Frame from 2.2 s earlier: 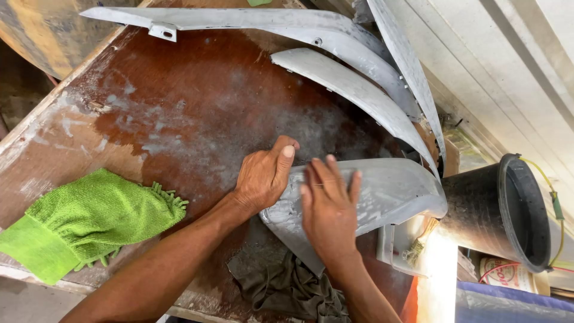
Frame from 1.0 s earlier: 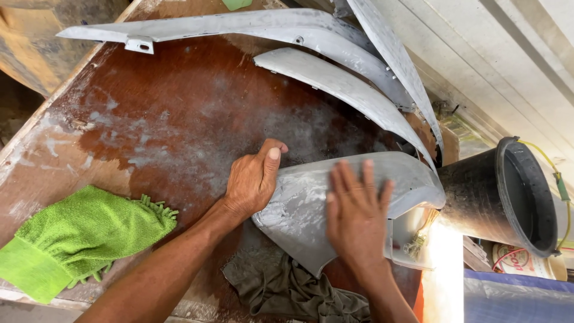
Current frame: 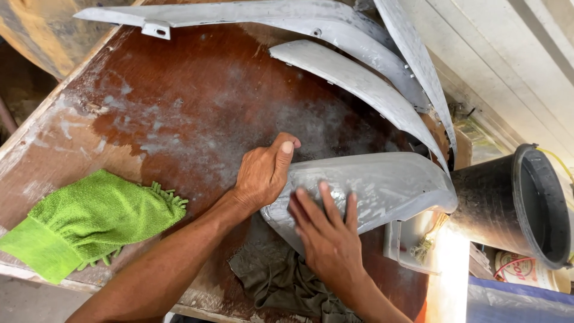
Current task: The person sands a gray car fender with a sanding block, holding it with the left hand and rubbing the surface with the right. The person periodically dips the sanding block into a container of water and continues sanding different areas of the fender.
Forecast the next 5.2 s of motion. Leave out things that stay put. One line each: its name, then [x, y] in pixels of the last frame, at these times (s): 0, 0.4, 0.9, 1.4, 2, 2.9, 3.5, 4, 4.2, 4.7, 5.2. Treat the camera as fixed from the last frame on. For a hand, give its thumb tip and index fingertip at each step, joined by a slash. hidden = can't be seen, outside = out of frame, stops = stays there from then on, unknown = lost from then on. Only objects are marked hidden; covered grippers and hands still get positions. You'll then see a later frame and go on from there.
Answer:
wide gray fender panel: [361, 190] [363, 189] [360, 190] [359, 189] [362, 190] [371, 190] [386, 195] [388, 200] [375, 198] [375, 195] [373, 192]
dark red sanding block: [300, 210] [302, 206] [298, 215] [294, 211] [300, 203] [306, 200] [320, 176] [325, 180] [308, 225] [310, 225] [306, 238]
left hand: [285, 143]/[295, 145] [284, 145]/[295, 147] [287, 144]/[295, 166] [289, 145]/[296, 166] [288, 145]/[296, 167] [292, 145]/[297, 165] stops
right hand: [298, 224]/[292, 197] [296, 225]/[293, 194] [293, 233]/[289, 208] [292, 230]/[287, 203] [294, 217]/[292, 189] [302, 215]/[302, 186] [313, 191]/[317, 164] [320, 197]/[323, 171] [303, 242]/[304, 214] [309, 241]/[306, 214] [311, 256]/[304, 232]

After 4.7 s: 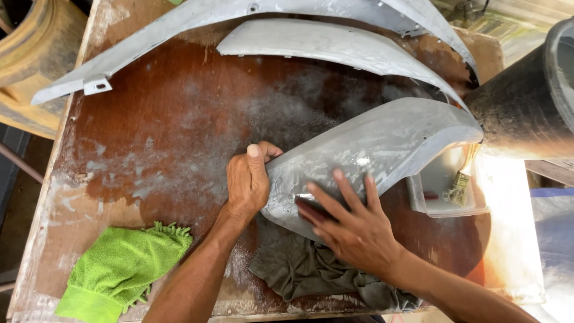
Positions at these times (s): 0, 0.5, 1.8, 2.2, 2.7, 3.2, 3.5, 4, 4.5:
dark red sanding block: [309, 210] [312, 223] [291, 223] [297, 228] [296, 226] [304, 227] [319, 234] [323, 230] [319, 228]
right hand: [315, 226]/[299, 202] [325, 237]/[306, 218] [306, 236]/[314, 228] [310, 242]/[321, 234] [313, 239]/[292, 224] [320, 241]/[324, 229] [334, 248]/[339, 239] [339, 245]/[334, 236] [335, 242]/[314, 230]

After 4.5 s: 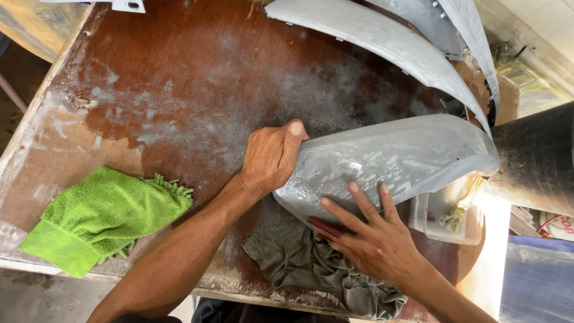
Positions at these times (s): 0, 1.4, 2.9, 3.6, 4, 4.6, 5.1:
wide gray fender panel: [380, 164] [377, 164] [390, 161] [361, 167] [361, 167] [361, 167] [375, 167]
dark red sanding block: [324, 226] [333, 220] [357, 211] [456, 203] [468, 204] [501, 208] [435, 153]
left hand: [297, 124]/[301, 145] [295, 124]/[301, 142] [326, 149]/[327, 127] [473, 283]/[457, 257] [448, 241]/[415, 216] [465, 260]/[461, 213] [376, 197]/[370, 151]
right hand: [335, 244]/[319, 226] [344, 240]/[343, 232] [351, 229]/[346, 205] [444, 219]/[441, 200] [437, 212]/[435, 192] [488, 235]/[483, 201] [429, 175]/[424, 147]

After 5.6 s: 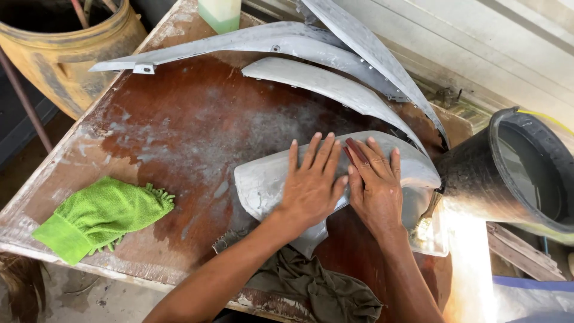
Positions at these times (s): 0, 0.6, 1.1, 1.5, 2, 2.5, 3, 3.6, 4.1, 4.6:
wide gray fender panel: [336, 172] [326, 176] [320, 169] [309, 160] [309, 163] [307, 162] [308, 162] [313, 159] [295, 168] [293, 168]
dark red sanding block: [356, 151] [359, 158] [298, 216] [277, 191] [265, 199] [267, 203] [269, 199] [276, 181] [292, 168] [291, 159]
left hand: [346, 179]/[338, 144] [245, 172]/[232, 152] [275, 141]/[264, 161] [258, 134]/[263, 164] [255, 131]/[266, 161] [253, 130]/[267, 160] [254, 130]/[266, 161] [251, 131]/[258, 168] [247, 131]/[263, 161] [243, 130]/[261, 163]
right hand: [350, 165]/[348, 146] [344, 166]/[346, 153] [300, 236]/[295, 213] [279, 208]/[274, 191] [269, 216]/[269, 206] [271, 219]/[266, 203] [270, 214]/[269, 201] [278, 193]/[273, 179] [294, 182]/[287, 163] [289, 174]/[287, 159]

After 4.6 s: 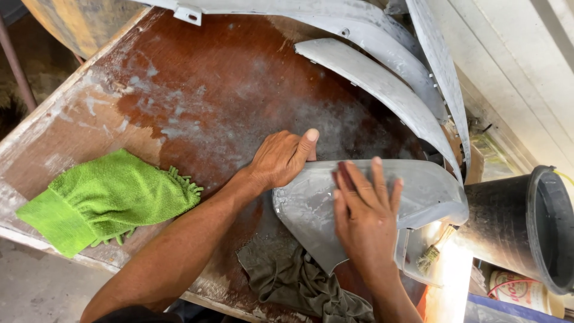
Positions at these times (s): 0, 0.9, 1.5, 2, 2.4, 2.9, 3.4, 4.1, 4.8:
wide gray fender panel: [359, 197] [362, 197] [367, 199] [381, 196] [364, 196] stops
dark red sanding block: [345, 177] [337, 177] [342, 176] [325, 175] [290, 213] [295, 224] [290, 219] [293, 225] [305, 223]
left hand: [312, 133]/[306, 168] [309, 134]/[318, 149] [309, 131]/[318, 151] [304, 130]/[318, 150] [305, 129]/[316, 153] [306, 131]/[312, 162] [310, 134]/[307, 166] stops
right hand: [338, 193]/[341, 175] [333, 192]/[329, 175] [333, 193]/[335, 180] [319, 191]/[320, 178] [293, 232]/[284, 208] [305, 245]/[298, 235] [296, 237]/[287, 220] [298, 243]/[300, 235] [308, 241]/[306, 229]

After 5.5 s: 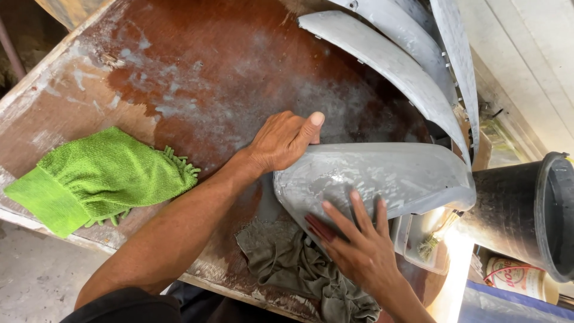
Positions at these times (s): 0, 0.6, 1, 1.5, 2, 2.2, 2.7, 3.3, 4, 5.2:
wide gray fender panel: [370, 179] [369, 179] [367, 177] [365, 180] [370, 185] [377, 185] [391, 193] [386, 188] [382, 183] [376, 184]
dark red sanding block: [319, 227] [319, 242] [318, 246] [325, 252] [384, 236] [378, 239] [364, 238] [344, 241] [345, 231] [357, 247]
left hand: [315, 114]/[312, 148] [318, 117]/[311, 146] [317, 116]/[310, 144] [318, 120]/[307, 149] [319, 122]/[309, 147] [324, 124]/[310, 146] [339, 136]/[314, 152] [329, 129]/[319, 147] [324, 132]/[316, 148] [320, 132]/[309, 148]
right hand: [321, 243]/[316, 230] [329, 259]/[338, 259] [329, 264]/[331, 259] [329, 262]/[327, 254] [368, 243]/[372, 228] [362, 242]/[368, 231] [357, 247]/[359, 230] [341, 251]/[342, 237] [346, 240]/[342, 231] [367, 252]/[351, 247]

